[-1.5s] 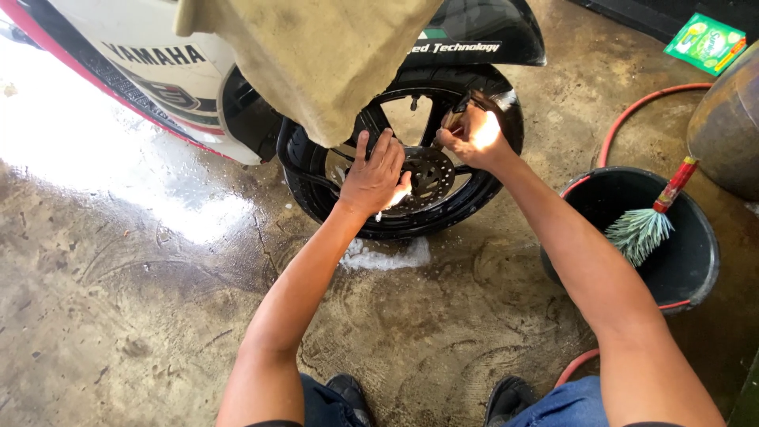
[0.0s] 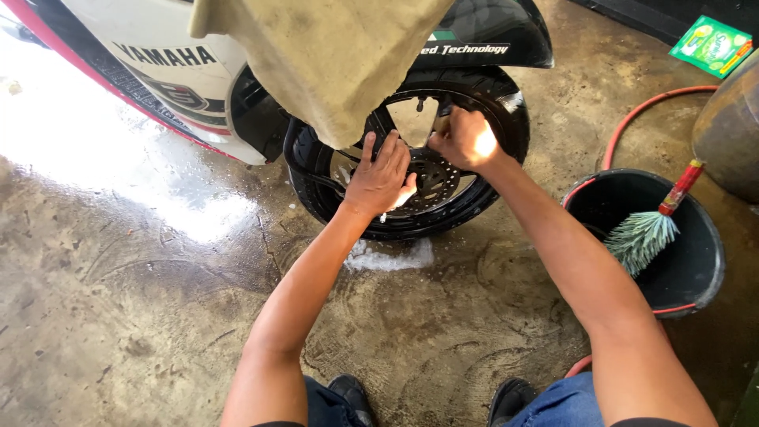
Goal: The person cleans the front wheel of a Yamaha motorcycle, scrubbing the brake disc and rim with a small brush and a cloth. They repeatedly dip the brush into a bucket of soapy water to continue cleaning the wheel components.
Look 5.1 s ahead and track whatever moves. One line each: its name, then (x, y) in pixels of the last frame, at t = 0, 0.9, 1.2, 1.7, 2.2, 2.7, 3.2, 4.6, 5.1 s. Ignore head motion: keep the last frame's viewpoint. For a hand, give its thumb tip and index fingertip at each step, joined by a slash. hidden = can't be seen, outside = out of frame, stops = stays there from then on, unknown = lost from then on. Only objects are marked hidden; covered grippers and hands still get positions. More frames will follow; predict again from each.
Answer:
small wooden-handled paintbrush: (444, 126) (460, 116) (464, 117) (474, 109) (466, 119) (461, 130) (458, 133) (454, 122) (467, 135)
right hand: (432, 140)/(445, 137) (453, 117)/(460, 116) (455, 116)/(463, 117) (457, 105)/(461, 98) (452, 119)/(453, 116) (452, 134)/(451, 129) (441, 139)/(455, 156) (448, 132)/(446, 122) (459, 120)/(461, 123)

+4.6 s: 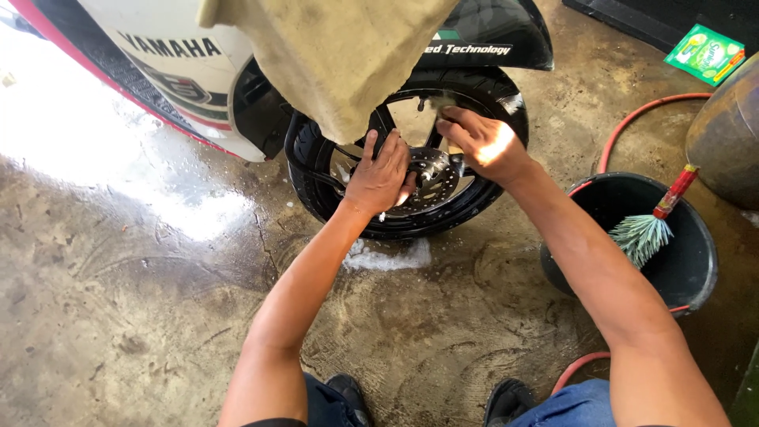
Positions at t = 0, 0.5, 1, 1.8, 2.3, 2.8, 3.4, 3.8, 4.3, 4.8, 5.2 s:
small wooden-handled paintbrush: (451, 125) (464, 137) (460, 124) (465, 118) (433, 176) (433, 177) (438, 190) (430, 182) (435, 186) (444, 201) (448, 194)
left hand: (412, 174)/(403, 146) (414, 174)/(403, 147) (412, 173)/(400, 147) (409, 181)/(402, 145) (411, 181)/(401, 138) (398, 180)/(378, 152) (404, 194)/(374, 156) (411, 195)/(375, 157) (415, 198)/(375, 162) (416, 203)/(384, 160) (414, 202)/(386, 159)
right hand: (445, 135)/(443, 124) (456, 122)/(458, 125) (439, 133)/(446, 134) (447, 123)/(446, 114) (422, 178)/(420, 170) (416, 174)/(420, 164) (426, 182)/(428, 168) (410, 170)/(409, 162) (423, 176)/(425, 164) (430, 187)/(434, 172) (430, 177)/(432, 169)

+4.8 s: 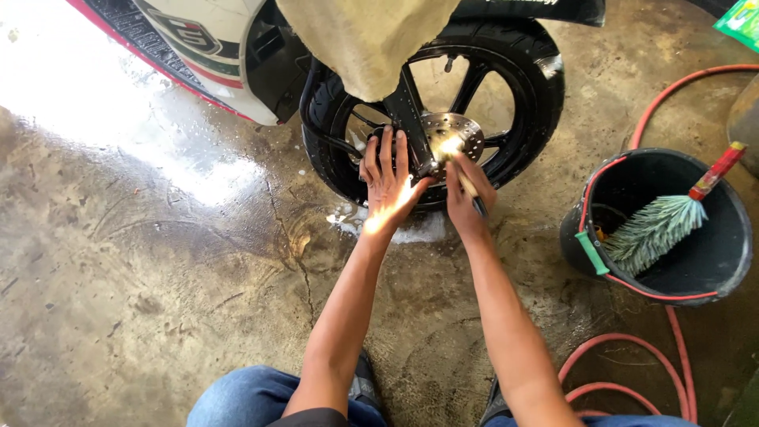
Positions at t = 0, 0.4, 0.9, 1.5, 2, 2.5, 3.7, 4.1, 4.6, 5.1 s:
small wooden-handled paintbrush: (464, 180) (469, 173) (476, 176) (463, 193) (465, 175) (465, 150) (468, 142) (532, 156) (587, 214) hidden
orange cloth: hidden hidden hidden hidden hidden hidden hidden (613, 245) (613, 245) (555, 262)
left hand: (432, 181)/(403, 134) (430, 181)/(405, 133) (431, 179)/(403, 134) (422, 178)/(404, 132) (419, 181)/(405, 135) (425, 177)/(402, 134) (438, 177)/(407, 138) (497, 204)/(492, 169) (563, 229)/(569, 214) (551, 236)/(571, 216)
right hand: (450, 165)/(456, 149) (451, 155)/(454, 145) (457, 162)/(460, 155) (452, 181)/(454, 172) (457, 168)/(460, 157) (443, 144)/(443, 135) (460, 151)/(462, 146) (505, 172)/(511, 172) (590, 263)/(599, 256) (548, 263)/(558, 262)

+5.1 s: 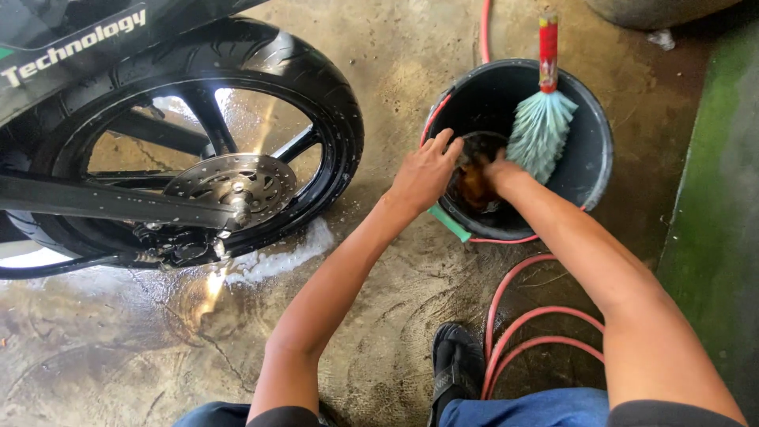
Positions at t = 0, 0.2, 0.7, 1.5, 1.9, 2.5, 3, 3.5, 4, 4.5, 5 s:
orange cloth: (473, 181) (462, 183) (453, 184) (175, 203) (182, 207) (121, 226) (128, 234) (113, 238) (81, 176) (125, 269) (69, 227)
left hand: (450, 165)/(458, 137) (448, 166)/(453, 142) (430, 161)/(430, 138) (259, 153)/(238, 128) (246, 175)/(179, 168) (242, 181)/(178, 169) (194, 192)/(168, 162) (182, 180)/(175, 151) (193, 179)/(179, 154) (199, 182)/(183, 162) (254, 180)/(183, 174)
right hand: (485, 170)/(496, 162) (476, 189)/(477, 177) (481, 110)/(480, 148) (279, 136)/(251, 100) (283, 159)/(282, 149) (250, 148)/(263, 156) (230, 188)/(233, 159) (210, 173)/(220, 166) (188, 141)/(171, 108) (254, 184)/(232, 165) (216, 142)/(193, 132)

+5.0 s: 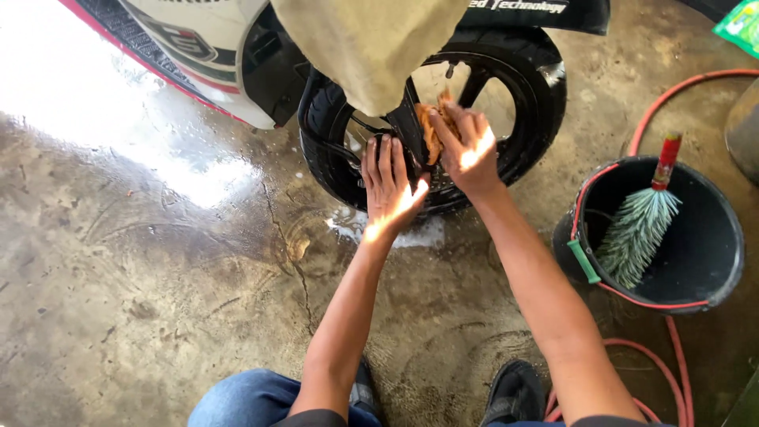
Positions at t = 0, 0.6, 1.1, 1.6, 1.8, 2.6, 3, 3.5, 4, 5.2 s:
orange cloth: (435, 126) (455, 143) (474, 150) (443, 187) (471, 160) (489, 119) (435, 119) (455, 147) (473, 173) (473, 169)
left hand: (425, 171)/(398, 139) (421, 176)/(404, 144) (406, 181)/(385, 162) (402, 181)/(392, 182) (407, 182)/(403, 182) (379, 186)/(378, 188) (399, 171)/(390, 163) (432, 151)/(388, 116) (426, 145)/(380, 113) (429, 152)/(429, 124)
right hand: (443, 128)/(433, 114) (459, 156)/(458, 145) (473, 155)/(487, 140) (443, 178)/(448, 176) (460, 161)/(483, 155) (490, 127)/(494, 130) (445, 110)/(442, 126) (423, 104)/(419, 107) (481, 136)/(457, 136) (486, 150)/(468, 141)

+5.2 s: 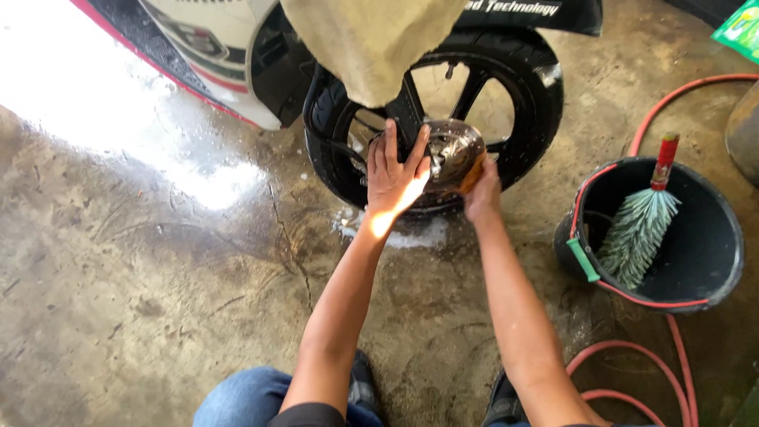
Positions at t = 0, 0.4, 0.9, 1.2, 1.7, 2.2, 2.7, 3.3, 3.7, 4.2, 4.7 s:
orange cloth: (472, 176) (466, 181) (458, 188) (444, 186) (446, 187) (448, 188) (481, 121) (478, 125) (429, 131) (420, 96) (429, 122)
left hand: (429, 157)/(429, 130) (432, 169)/(418, 134) (423, 179)/(421, 147) (405, 202)/(412, 176) (406, 223)/(406, 188) (399, 214)/(408, 183) (400, 213)/(400, 190) (408, 201)/(412, 190) (407, 181)/(408, 167) (410, 180)/(404, 156) (405, 174)/(395, 153)
right hand: (485, 157)/(468, 148) (424, 124)/(434, 133) (477, 169)/(460, 157) (472, 167)/(453, 159) (425, 119)/(429, 130) (462, 178)/(449, 171) (484, 127)/(475, 128) (490, 140)/(493, 130) (450, 129)/(441, 120) (430, 104)/(424, 87) (423, 138)/(433, 118)

